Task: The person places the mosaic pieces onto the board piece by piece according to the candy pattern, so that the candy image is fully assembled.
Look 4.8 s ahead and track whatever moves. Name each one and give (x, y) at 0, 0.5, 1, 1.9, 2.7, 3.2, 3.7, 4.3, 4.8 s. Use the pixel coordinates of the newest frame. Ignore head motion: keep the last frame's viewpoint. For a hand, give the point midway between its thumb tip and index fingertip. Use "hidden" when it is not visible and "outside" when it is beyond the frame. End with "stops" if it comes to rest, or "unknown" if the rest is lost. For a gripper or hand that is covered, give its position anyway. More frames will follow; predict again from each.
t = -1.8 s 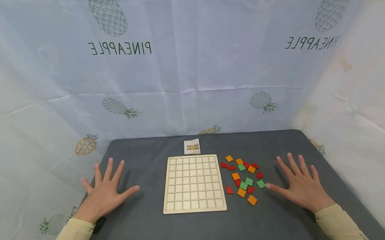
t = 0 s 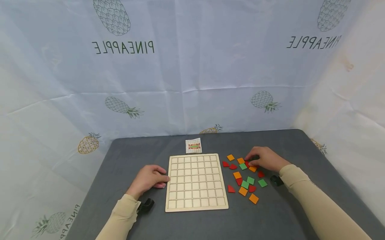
red quarter-circle tile: (247, 164) (247, 163) (247, 163) (243, 159) (217, 169) stops
right hand: (248, 165) (249, 163) (247, 163) (244, 161) (218, 172) (217, 173) (217, 173) (228, 170) (258, 180)

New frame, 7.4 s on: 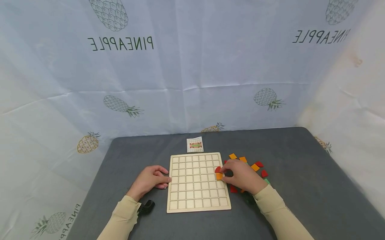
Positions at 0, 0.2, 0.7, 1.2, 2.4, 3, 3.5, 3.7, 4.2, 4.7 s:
red quarter-circle tile: (259, 164) (259, 164) (259, 164) hidden (260, 164) (249, 165) (227, 175) (223, 181) (221, 182) (220, 184)
right hand: (222, 180) (221, 180) (221, 180) (240, 172) (263, 168) (251, 169) (229, 180) (225, 185) stops

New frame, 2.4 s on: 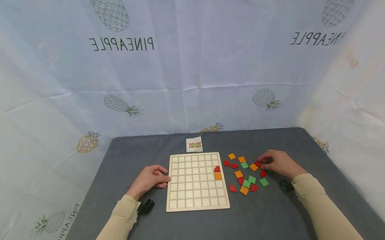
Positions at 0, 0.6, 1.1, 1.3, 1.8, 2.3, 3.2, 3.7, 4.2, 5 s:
red quarter-circle tile: (258, 163) (248, 164) (226, 174) (222, 180) (220, 182) stops
right hand: (262, 167) (250, 168) (228, 179) (223, 184) (222, 186) (221, 186) (221, 187) (228, 179) (231, 168) (223, 166)

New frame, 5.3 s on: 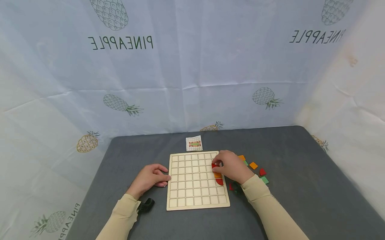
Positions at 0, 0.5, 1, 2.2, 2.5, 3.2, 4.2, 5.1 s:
green square tile: (265, 180) (265, 180) (265, 180) (265, 180) (264, 180) (254, 177) (211, 175) (210, 176)
right hand: (213, 171) (208, 173) (210, 172) (264, 183) (267, 186) (256, 183) (212, 179) (211, 178)

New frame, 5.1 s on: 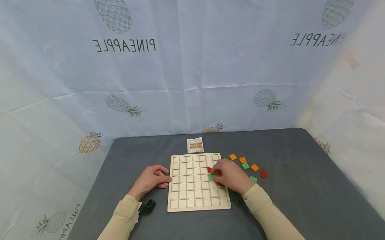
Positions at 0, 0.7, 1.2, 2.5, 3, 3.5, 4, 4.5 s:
red quarter-circle tile: (255, 188) (255, 188) (255, 188) (255, 190) (247, 186) (218, 179) (213, 183) (212, 184)
right hand: (212, 179) (239, 179) (254, 187) (253, 196) (247, 191) (218, 186) (212, 188) (213, 186)

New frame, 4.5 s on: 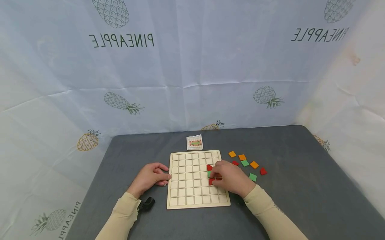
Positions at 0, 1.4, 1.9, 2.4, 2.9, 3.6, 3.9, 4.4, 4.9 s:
green square tile: (253, 177) (253, 177) (250, 172) (219, 166) (204, 173) stops
right hand: (212, 184) (255, 182) (252, 176) (220, 170) (205, 176) (206, 176) (226, 168) (246, 164) (248, 167)

